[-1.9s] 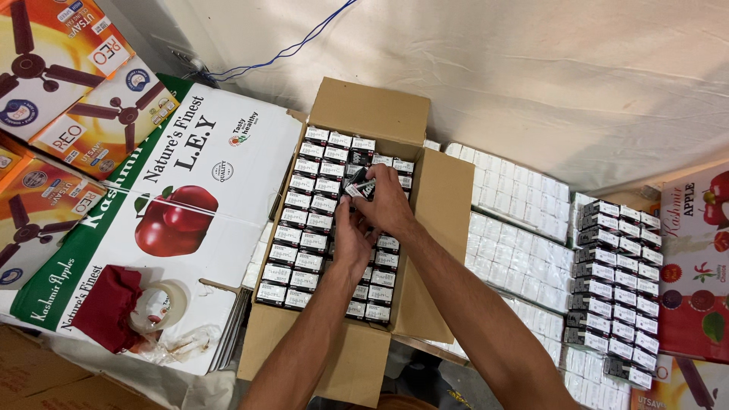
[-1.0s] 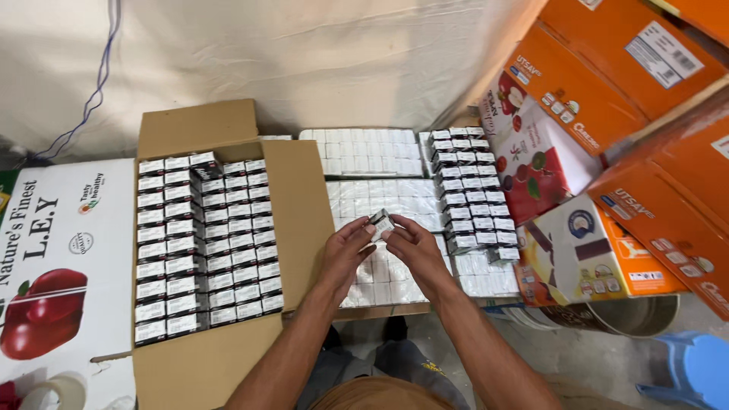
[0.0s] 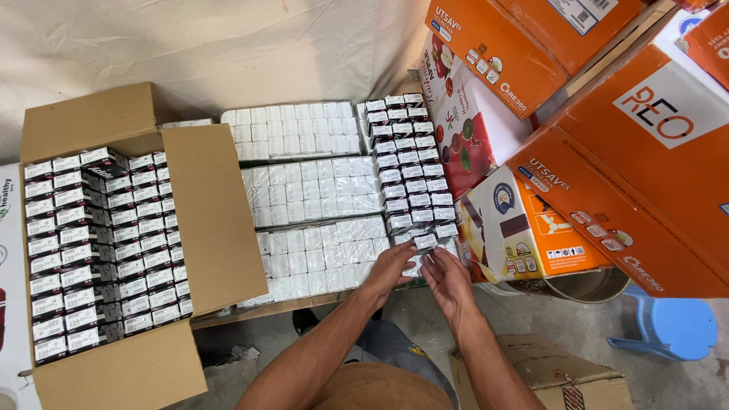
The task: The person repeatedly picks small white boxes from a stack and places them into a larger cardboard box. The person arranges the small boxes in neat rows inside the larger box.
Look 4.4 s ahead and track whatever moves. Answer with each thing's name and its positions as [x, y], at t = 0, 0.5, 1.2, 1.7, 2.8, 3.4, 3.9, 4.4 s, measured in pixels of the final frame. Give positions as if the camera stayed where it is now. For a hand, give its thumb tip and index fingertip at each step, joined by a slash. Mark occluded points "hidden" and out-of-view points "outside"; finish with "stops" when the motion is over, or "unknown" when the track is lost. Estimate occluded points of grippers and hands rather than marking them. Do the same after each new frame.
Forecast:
small white and black box: [100, 159] [100, 159] [100, 159] [100, 159] [108, 177] [150, 182] [253, 182] [389, 240]
left hand: [416, 247]/[411, 243] [419, 239]/[414, 233] [388, 238]/[394, 236] [241, 217]/[256, 206] [38, 189]/[91, 186] [136, 185]/[142, 184] [236, 183]/[220, 167] [381, 239]/[374, 230]
right hand: [434, 251]/[437, 250] [426, 247]/[426, 241] [400, 246]/[396, 246] [262, 220]/[263, 215] [111, 185]/[102, 162] [118, 203]/[142, 178] [232, 191]/[251, 174] [385, 244]/[396, 236]

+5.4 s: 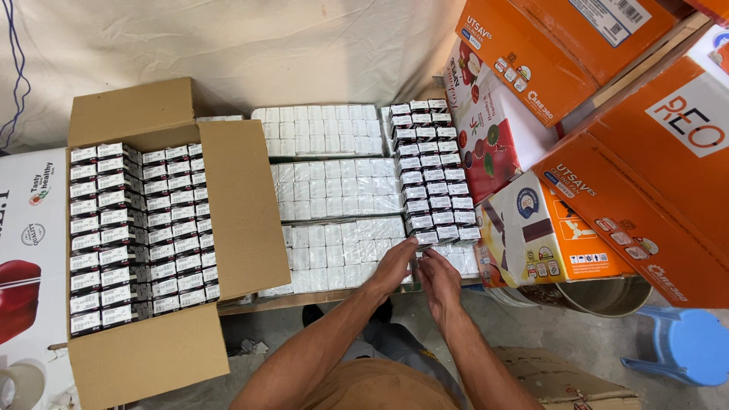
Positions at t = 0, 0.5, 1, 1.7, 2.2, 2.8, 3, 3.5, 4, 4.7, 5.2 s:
small white and black box: [116, 315] [116, 315] [116, 315] [116, 315] [116, 315] [112, 311] [121, 309] [131, 294] [261, 237] [441, 267] [468, 259]
left hand: [417, 240]/[415, 239] [376, 223]/[380, 211] [204, 212]/[204, 198] [114, 253]/[138, 260] [65, 285]/[77, 272] [88, 321]/[94, 327] [83, 319]/[96, 323] [100, 310]/[115, 296] [259, 253]/[256, 224] [426, 280]/[426, 266] [462, 283]/[454, 263]
right hand: [424, 258]/[427, 250] [382, 238]/[380, 228] [252, 213]/[244, 191] [129, 257]/[115, 246] [121, 264]/[114, 256] [120, 320]/[125, 302] [145, 311]/[143, 293] [128, 291]/[151, 274] [256, 240]/[267, 237] [444, 282]/[449, 259] [461, 291]/[470, 274]

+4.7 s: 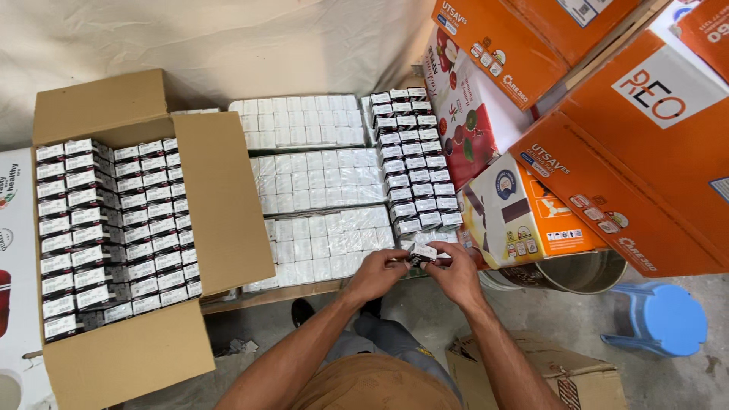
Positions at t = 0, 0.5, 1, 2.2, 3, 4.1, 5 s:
small white and black box: [423, 254] [449, 244] [452, 235] stops
small white and black box: [92, 296] [92, 296] [92, 296] [92, 296] [97, 297] [261, 226] [429, 245]
left hand: [409, 266]/[408, 254] [443, 268]/[436, 249] [451, 258]/[442, 244] [203, 285]/[208, 267] [81, 322]/[66, 308] [251, 245]/[240, 221] [422, 257]/[419, 240]
right hand: [426, 268]/[430, 245] [442, 276]/[451, 259] [445, 264]/[453, 245] [225, 266]/[222, 257] [111, 308]/[93, 288] [267, 232]/[263, 204] [433, 256]/[434, 254]

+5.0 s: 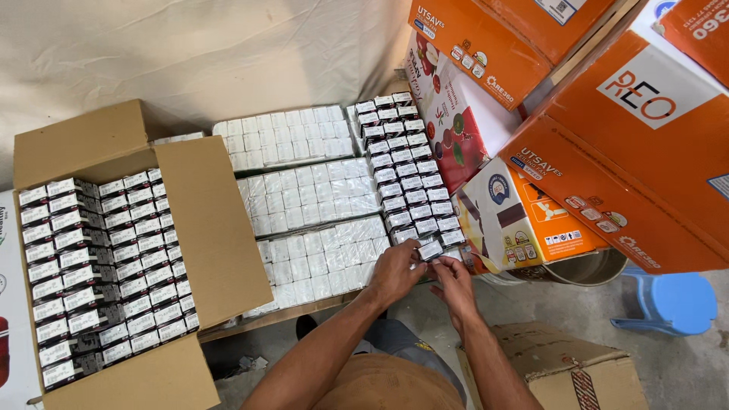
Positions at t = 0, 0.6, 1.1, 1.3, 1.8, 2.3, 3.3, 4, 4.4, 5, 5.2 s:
small white and black box: [80, 298] [80, 298] [80, 298] [80, 298] [80, 298] [80, 298] [158, 283] [362, 256] [406, 255] [413, 252] [411, 251]
left hand: [423, 265]/[419, 247] [430, 277]/[429, 248] [388, 266]/[398, 252] [344, 261]/[355, 247] [162, 314]/[170, 299] [59, 358]/[51, 341] [161, 303]/[132, 278] [349, 257]/[354, 248] [394, 250]/[400, 251] [400, 260]/[399, 254] [400, 260]/[397, 252]
right hand: [435, 262]/[435, 259] [431, 254]/[435, 252] [405, 247]/[403, 246] [364, 240]/[362, 238] [212, 273]/[207, 265] [113, 325]/[104, 313] [148, 290]/[166, 262] [361, 260]/[370, 241] [406, 264]/[413, 246] [414, 265]/[421, 271] [413, 262]/[412, 263]

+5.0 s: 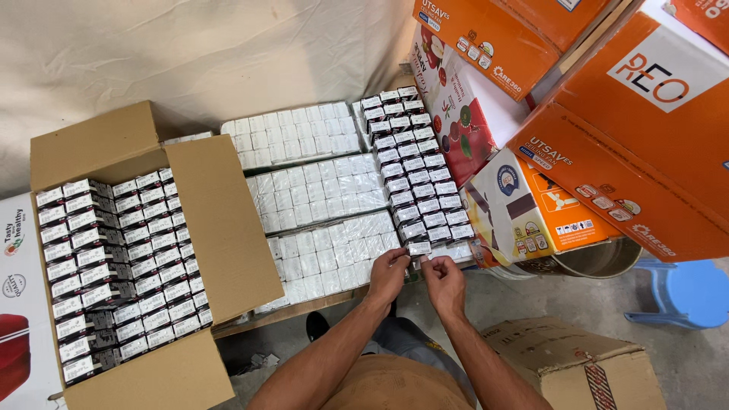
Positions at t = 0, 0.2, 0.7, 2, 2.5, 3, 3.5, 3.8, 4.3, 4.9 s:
small white and black box: [97, 294] [97, 294] [97, 294] [97, 294] [97, 294] [107, 307] [128, 287] [193, 234] [346, 169] [404, 100]
left hand: [407, 256]/[405, 250] [407, 256]/[403, 248] [410, 259]/[402, 249] [264, 248]/[266, 228] [128, 298]/[124, 289] [94, 313]/[120, 308] [120, 297]/[125, 292] [170, 253]/[178, 234] [342, 188]/[332, 169] [398, 107]/[393, 89]
right hand: [421, 261]/[428, 267] [419, 257]/[418, 259] [422, 252]/[419, 256] [294, 238]/[288, 225] [132, 288]/[122, 269] [112, 315]/[109, 302] [118, 312]/[104, 284] [185, 262]/[204, 213] [342, 173]/[368, 162] [405, 103]/[416, 104]

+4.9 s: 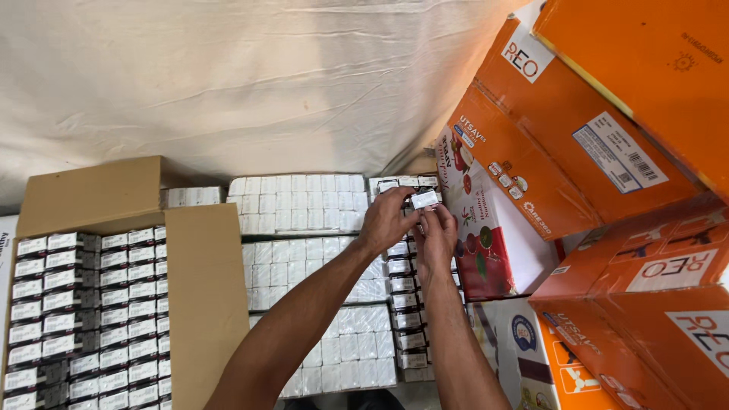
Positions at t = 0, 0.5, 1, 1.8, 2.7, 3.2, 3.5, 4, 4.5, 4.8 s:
small white and black box: [425, 200] [432, 175] [433, 173] [437, 176] [429, 178] [434, 178] [437, 177] [433, 184] stops
left hand: [417, 210]/[415, 189] [426, 182]/[426, 170] [429, 183]/[427, 166] [434, 187]/[437, 167] [431, 175]/[430, 168] [437, 173]/[433, 172] [435, 172]/[436, 170] [422, 166]/[423, 159] [317, 235]/[323, 218] [225, 283]/[230, 263]
right hand: [426, 207]/[436, 205] [423, 200]/[443, 186] [436, 203]/[446, 192] [438, 199]/[443, 193] [436, 208]/[440, 202] [436, 211]/[440, 205] [437, 211]/[441, 206] [431, 214]/[435, 207] [354, 238]/[357, 223] [276, 256]/[276, 242]

